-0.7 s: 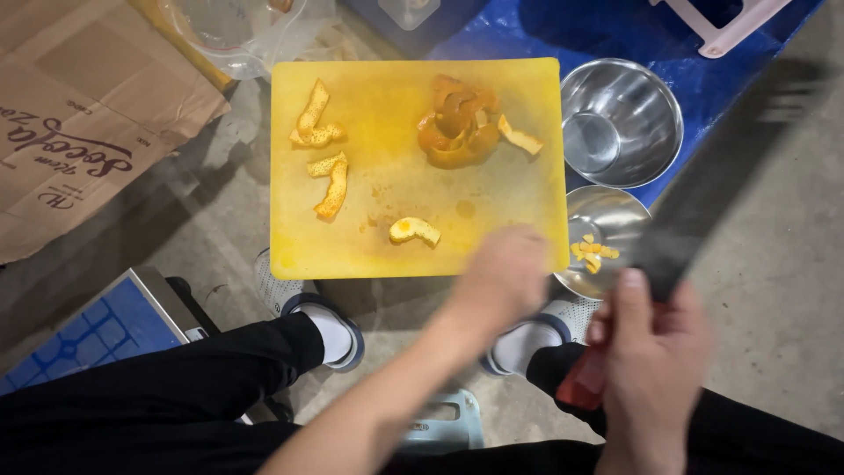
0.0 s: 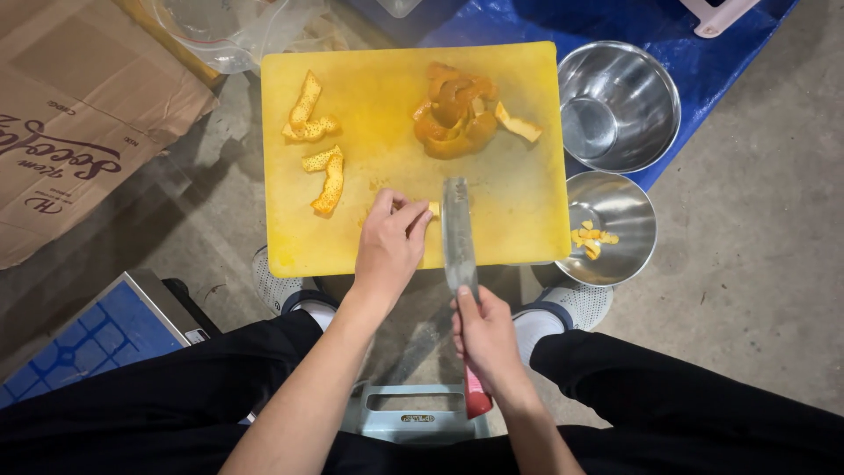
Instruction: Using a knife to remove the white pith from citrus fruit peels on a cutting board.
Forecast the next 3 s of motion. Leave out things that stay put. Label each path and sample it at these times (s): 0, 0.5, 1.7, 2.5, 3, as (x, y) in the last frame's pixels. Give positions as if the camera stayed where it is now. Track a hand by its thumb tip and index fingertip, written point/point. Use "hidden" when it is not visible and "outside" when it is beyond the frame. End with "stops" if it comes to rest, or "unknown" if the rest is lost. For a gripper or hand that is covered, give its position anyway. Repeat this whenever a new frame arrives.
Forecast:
red-handled knife: (462, 269) (458, 269) (453, 254) (449, 256) (447, 266)
left hand: (427, 213)/(427, 208) (427, 216)/(428, 210) (418, 213)/(424, 209) (417, 216)/(420, 215) (409, 213)/(411, 212)
right hand: (464, 288)/(450, 306) (460, 289)/(446, 309) (454, 273)/(443, 294) (450, 274)/(442, 299) (447, 280)/(449, 310)

